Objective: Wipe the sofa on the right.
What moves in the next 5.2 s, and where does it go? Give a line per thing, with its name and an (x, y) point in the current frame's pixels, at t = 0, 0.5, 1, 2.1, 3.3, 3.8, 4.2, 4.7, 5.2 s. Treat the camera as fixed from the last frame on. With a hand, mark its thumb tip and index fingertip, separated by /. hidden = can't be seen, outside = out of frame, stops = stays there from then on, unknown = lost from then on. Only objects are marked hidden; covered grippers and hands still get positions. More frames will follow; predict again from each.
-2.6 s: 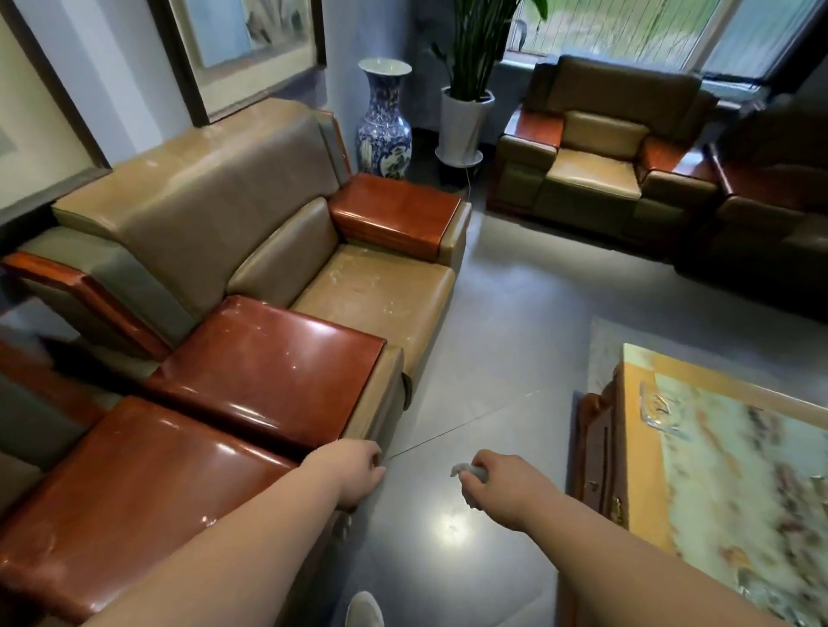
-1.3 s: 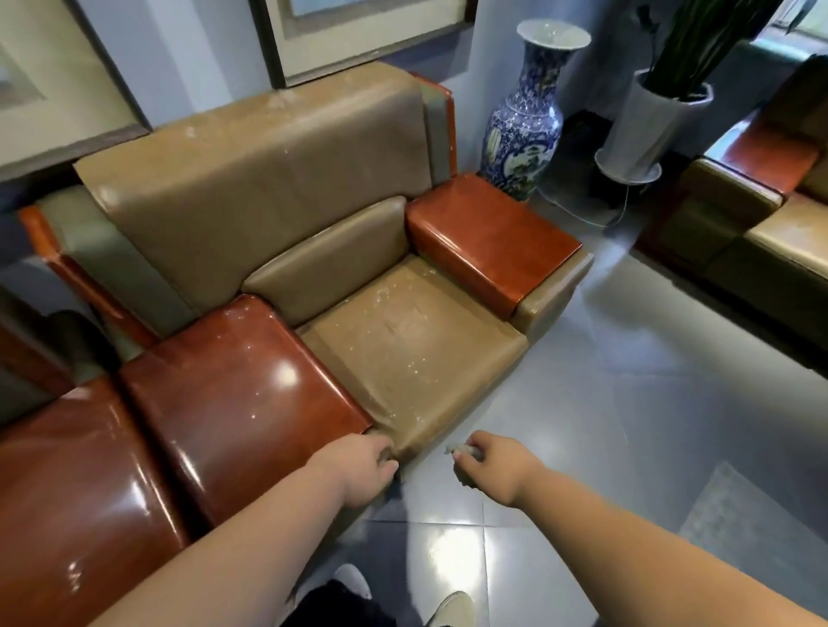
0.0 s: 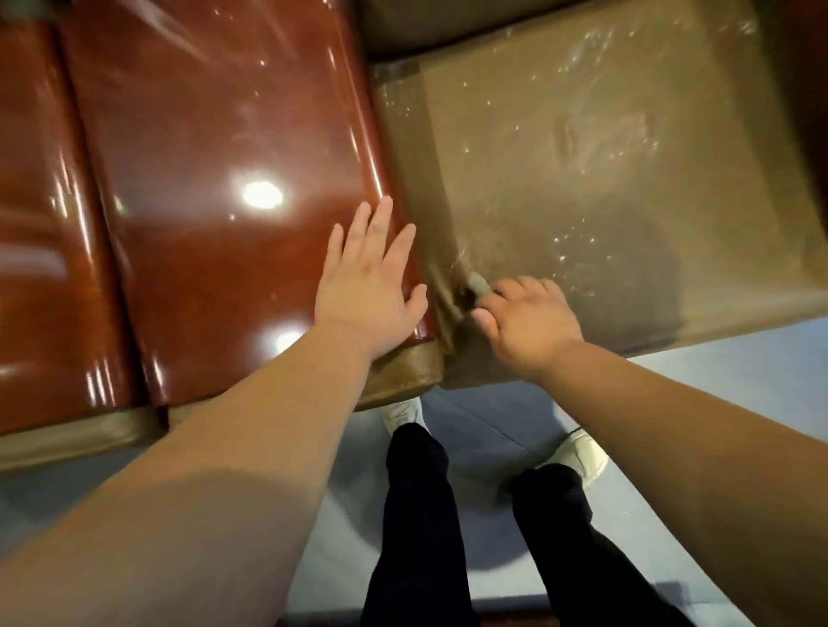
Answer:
small grey cleaning cloth: (481, 287) (497, 229) (477, 288) (485, 241) (465, 263) (447, 203) (444, 195) (429, 143) (412, 79)
left hand: (421, 281)/(408, 221) (415, 287)/(411, 232) (415, 287)/(411, 231) (412, 285)/(411, 231) (404, 277)/(372, 208) (389, 124)/(349, 53) (381, 113)/(345, 59) (360, 53)/outside (362, 63)/(321, 0)
right hand: (475, 311)/(481, 307) (471, 256)/(475, 215) (461, 325)/(459, 279) (471, 274)/(470, 230) (457, 310)/(439, 268) (439, 245)/(415, 224) (435, 246)/(409, 227) (427, 187)/(402, 168) (402, 127)/(378, 101)

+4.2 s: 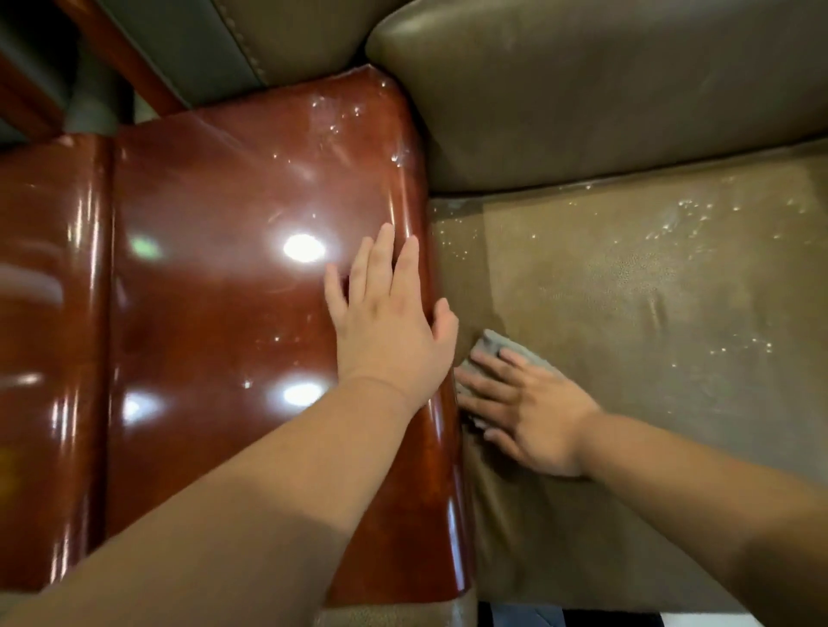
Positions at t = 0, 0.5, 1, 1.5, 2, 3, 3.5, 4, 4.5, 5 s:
small grey cleaning cloth: (499, 365) (487, 296) (476, 226) (480, 217) (471, 213) (491, 228) (472, 234) (612, 194) (602, 199) (630, 249)
left hand: (443, 295)/(410, 229) (427, 222)/(390, 153) (427, 230)/(392, 161) (427, 231)/(396, 162) (426, 233)/(393, 164) (427, 231)/(395, 160) (426, 232)/(395, 162) (426, 230)/(395, 161) (427, 230)/(403, 166) (426, 227)/(416, 175)
right hand: (483, 430)/(453, 391) (480, 349)/(452, 316) (458, 276)/(435, 241) (449, 259)/(439, 231) (443, 256)/(433, 222) (462, 282)/(461, 239) (485, 271)/(471, 251) (576, 209)/(589, 183) (560, 221)/(575, 192) (579, 284)/(596, 241)

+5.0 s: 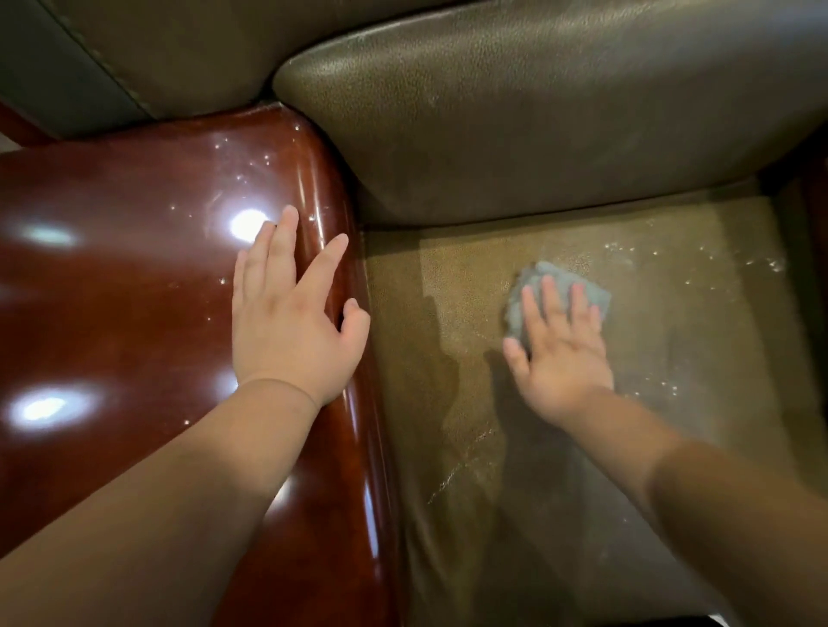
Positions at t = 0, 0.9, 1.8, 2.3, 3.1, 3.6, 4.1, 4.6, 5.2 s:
small grey cleaning cloth: (556, 301) (667, 356) (757, 472) (807, 535) (811, 417) (738, 369) (678, 331) (645, 295) (754, 210)
left hand: (348, 299)/(337, 237) (534, 469)/(513, 408) (554, 493)/(545, 427) (580, 496)/(573, 435) (623, 438)/(607, 379) (591, 375)/(570, 324) (572, 301)/(544, 260) stops
right hand: (509, 336)/(527, 287) (613, 386)/(629, 335) (701, 486)/(733, 441) (742, 538)/(771, 495) (767, 432)/(797, 393) (694, 402)/(699, 350) (646, 376)/(644, 318) (632, 335)/(622, 283) (721, 215)/(745, 196)

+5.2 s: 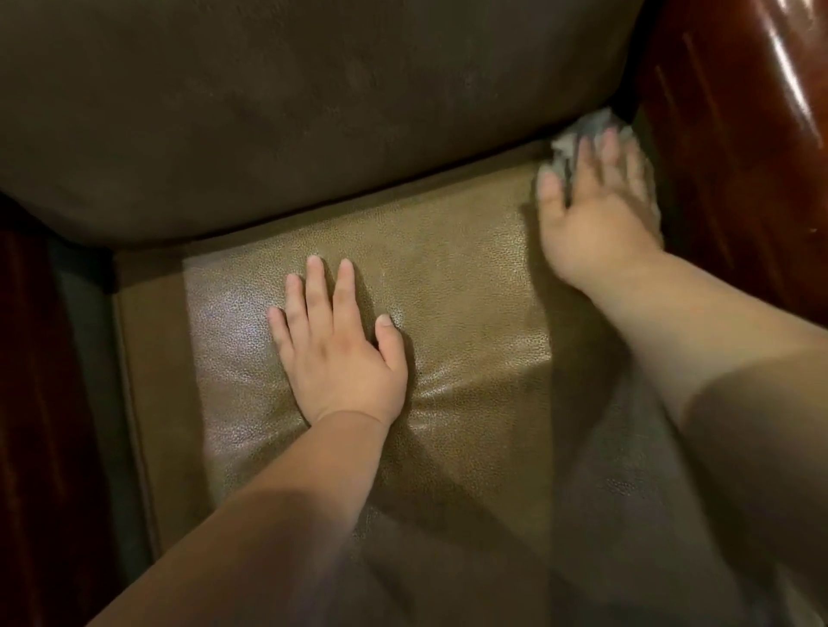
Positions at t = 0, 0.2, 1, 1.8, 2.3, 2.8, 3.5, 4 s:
small grey cleaning cloth: (595, 155) (428, 234) (449, 217) (449, 197) (440, 209) (354, 283) (350, 408) (252, 383)
left hand: (377, 315)/(335, 262) (376, 316)/(335, 262) (378, 317)/(336, 263) (204, 349)/(152, 308) (210, 354)/(158, 307) (209, 352)/(158, 305) (242, 494)/(204, 434) (246, 576)/(196, 515)
right hand: (549, 167)/(589, 140) (390, 282)/(396, 222) (408, 266)/(425, 221) (398, 215)/(442, 179) (411, 231)/(446, 226) (312, 347)/(326, 276) (368, 476)/(332, 404) (259, 437)/(234, 375)

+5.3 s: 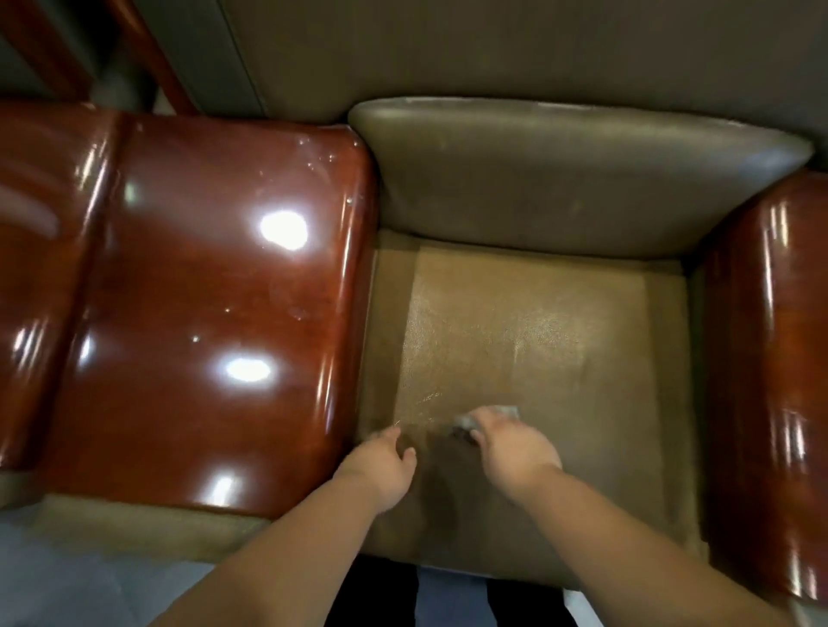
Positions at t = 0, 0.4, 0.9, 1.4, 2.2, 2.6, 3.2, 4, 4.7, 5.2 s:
small grey cleaning cloth: (481, 420) (500, 425) (750, 304) hidden hidden outside outside outside outside outside
left hand: (409, 445)/(396, 422) (364, 420)/(356, 402) (267, 152)/(306, 143) outside outside outside outside outside outside outside
right hand: (478, 431)/(473, 419) (501, 407)/(520, 402) (766, 277)/(754, 293) unknown

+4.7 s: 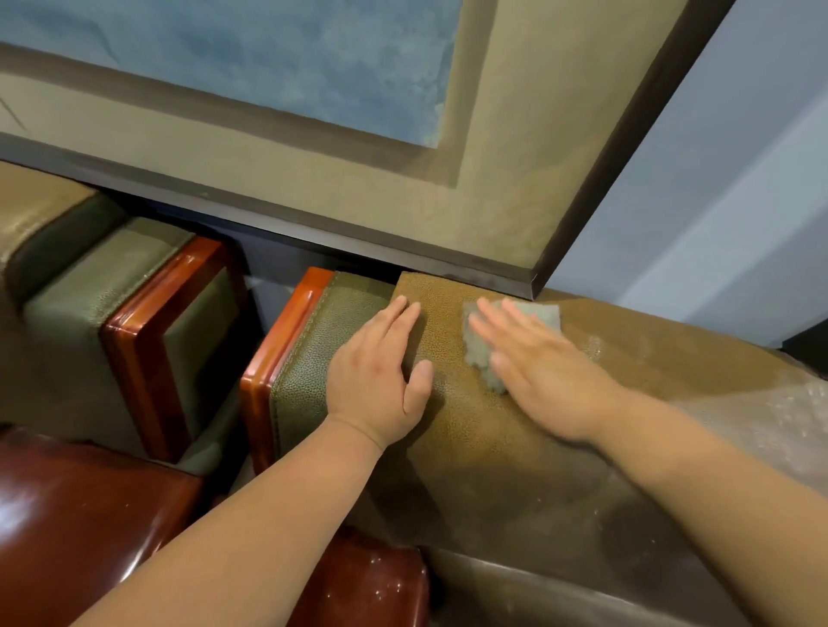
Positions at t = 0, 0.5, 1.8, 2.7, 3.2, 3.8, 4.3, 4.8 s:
small grey cleaning cloth: (510, 339) (587, 329) (656, 350) (631, 331) (640, 409) (799, 463) outside outside
left hand: (424, 351)/(411, 307) (422, 357)/(416, 316) (440, 351)/(429, 302) (556, 356)/(539, 323) (558, 354)/(538, 323) (567, 355)/(544, 328) (719, 374)/(679, 329) (711, 375)/(673, 330)
right hand: (494, 347)/(474, 306) (544, 332)/(545, 295) (609, 348)/(614, 313) (602, 328)/(594, 299) (615, 433)/(603, 376) (775, 480)/(763, 421) outside outside

